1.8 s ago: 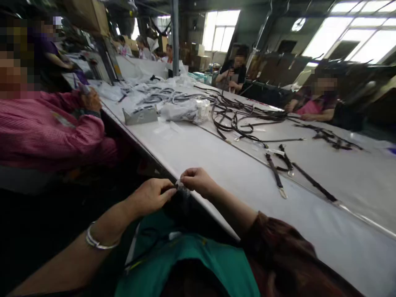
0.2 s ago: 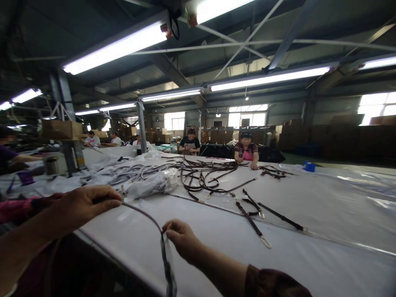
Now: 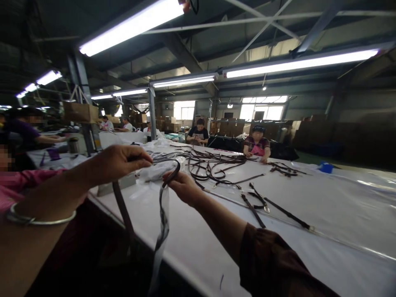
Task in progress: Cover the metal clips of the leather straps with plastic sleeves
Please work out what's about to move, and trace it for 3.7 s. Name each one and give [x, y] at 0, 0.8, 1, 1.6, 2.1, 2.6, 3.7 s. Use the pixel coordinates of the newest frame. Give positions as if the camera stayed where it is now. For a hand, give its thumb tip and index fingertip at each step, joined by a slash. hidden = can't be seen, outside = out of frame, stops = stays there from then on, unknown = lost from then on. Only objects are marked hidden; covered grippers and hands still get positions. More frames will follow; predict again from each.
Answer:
brown leather strap with metal clips: [166, 160] [153, 181] [147, 185] [138, 147] [152, 164] [176, 185] [167, 186]
long translucent plastic sleeve: [163, 231] [166, 249] [179, 263] [142, 235] [141, 241] [169, 240] [164, 234]
left hand: [150, 167]/[151, 164] [144, 181]/[146, 176] unknown
right hand: [167, 184]/[164, 179] [163, 180]/[167, 182] [173, 193]/[175, 195] [152, 163]/[154, 165] [145, 154]/[148, 155] [172, 163]/[172, 163] [166, 168]/[165, 168]

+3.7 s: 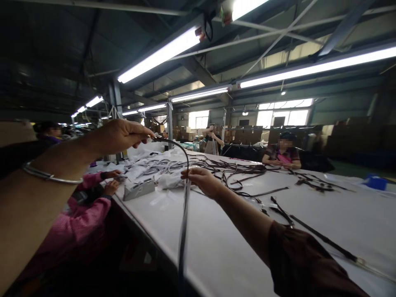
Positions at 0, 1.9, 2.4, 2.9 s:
brown leather strap with metal clips: [186, 194] [147, 199] [165, 271] [196, 232]
long translucent plastic sleeve: [183, 239] [127, 185] [124, 285] [195, 238]
right hand: [186, 177]/[184, 177] [187, 240]/[190, 239] [223, 210]/[225, 213] [201, 225]/[192, 228]

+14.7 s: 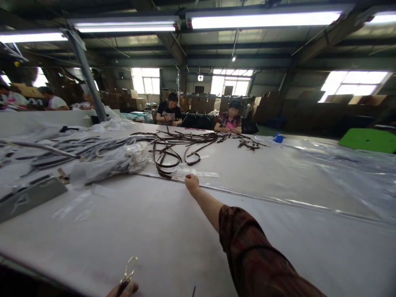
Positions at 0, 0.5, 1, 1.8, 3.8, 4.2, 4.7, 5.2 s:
brown leather strap with gold clips: hidden hidden [125, 285] outside outside outside outside outside
long translucent plastic sleeve: [184, 173] [176, 172] [163, 208] [132, 242] [169, 249] [190, 243] [202, 235] [219, 230]
right hand: [184, 177]/[185, 177] [182, 172]/[180, 173] [174, 255]/[172, 253] outside outside outside unknown

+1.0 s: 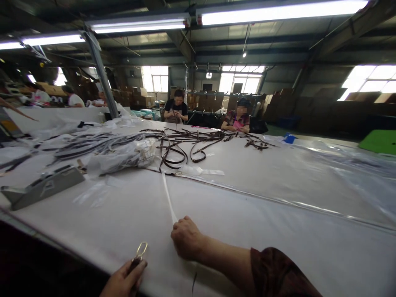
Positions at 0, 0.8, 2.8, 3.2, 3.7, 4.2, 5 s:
brown leather strap with gold clips: [134, 264] outside outside outside outside outside outside
long translucent plastic sleeve: [169, 200] [141, 227] [174, 235] [193, 232] [205, 225] [221, 222] [228, 222]
left hand: [145, 259]/[145, 272] outside [124, 287]/[120, 286] [129, 288]/[126, 296] [117, 288]/[113, 288] [125, 295]/[133, 291] outside
right hand: [178, 244]/[176, 242] outside outside [129, 294]/outside unknown

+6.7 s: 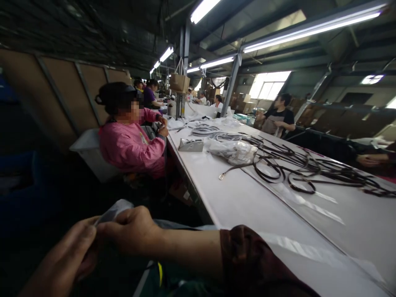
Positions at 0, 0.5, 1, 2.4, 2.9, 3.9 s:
brown leather strap with gold clips: hidden hidden [49, 269] [173, 178] [179, 153] [186, 185]
long translucent plastic sleeve: hidden [138, 249] [135, 207] [217, 232] [201, 211] [202, 223]

